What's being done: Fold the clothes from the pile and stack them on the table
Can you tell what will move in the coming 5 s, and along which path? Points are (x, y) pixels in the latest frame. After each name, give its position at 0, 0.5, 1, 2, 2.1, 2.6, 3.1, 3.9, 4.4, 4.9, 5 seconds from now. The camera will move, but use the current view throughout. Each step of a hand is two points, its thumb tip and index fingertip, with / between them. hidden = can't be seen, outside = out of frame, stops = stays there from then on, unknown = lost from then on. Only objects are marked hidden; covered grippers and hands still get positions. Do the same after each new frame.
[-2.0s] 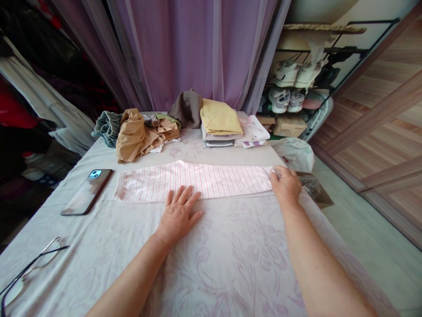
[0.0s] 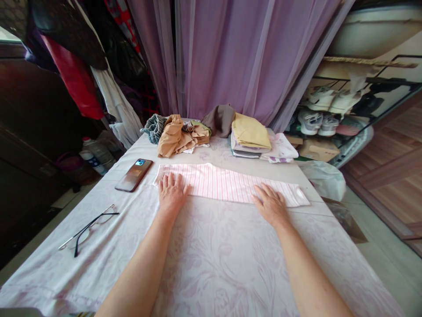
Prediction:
right hand: (254, 195)/(253, 187) (255, 195)/(253, 187) (259, 194)/(253, 189) (263, 197)/(256, 194) stops

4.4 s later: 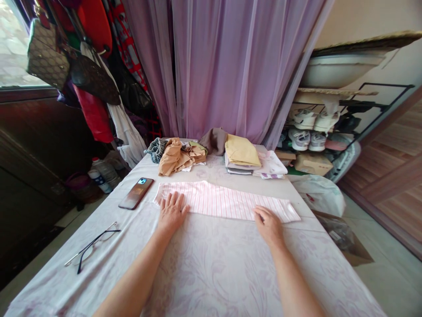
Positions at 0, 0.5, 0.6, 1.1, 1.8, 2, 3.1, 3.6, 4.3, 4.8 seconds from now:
left hand: (187, 205)/(182, 195) (188, 206)/(182, 195) (188, 206)/(183, 195) (195, 206)/(192, 196) stops

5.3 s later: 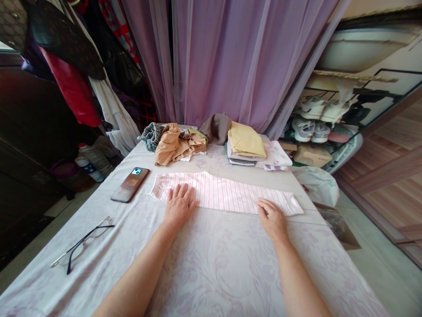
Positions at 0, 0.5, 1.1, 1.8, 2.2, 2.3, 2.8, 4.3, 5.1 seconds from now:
right hand: (260, 206)/(254, 204) (260, 206)/(254, 204) (260, 206)/(254, 204) (260, 206)/(254, 204) (260, 206)/(254, 205) (260, 206)/(254, 204) (265, 206)/(259, 203) (250, 205)/(244, 201) (250, 205)/(244, 202)

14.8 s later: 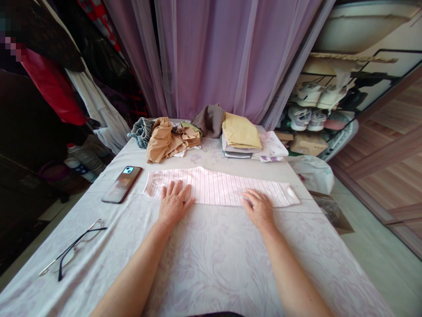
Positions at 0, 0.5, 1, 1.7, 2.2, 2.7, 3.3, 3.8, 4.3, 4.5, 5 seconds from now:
right hand: (245, 199)/(241, 195) (248, 198)/(244, 194) (285, 197)/(290, 192) (285, 184)/(287, 179) (277, 181)/(277, 181) (282, 182)/(284, 175) (257, 199)/(253, 200) (253, 204)/(249, 206) (244, 209)/(239, 197) (239, 211)/(234, 197) (252, 201)/(247, 193)

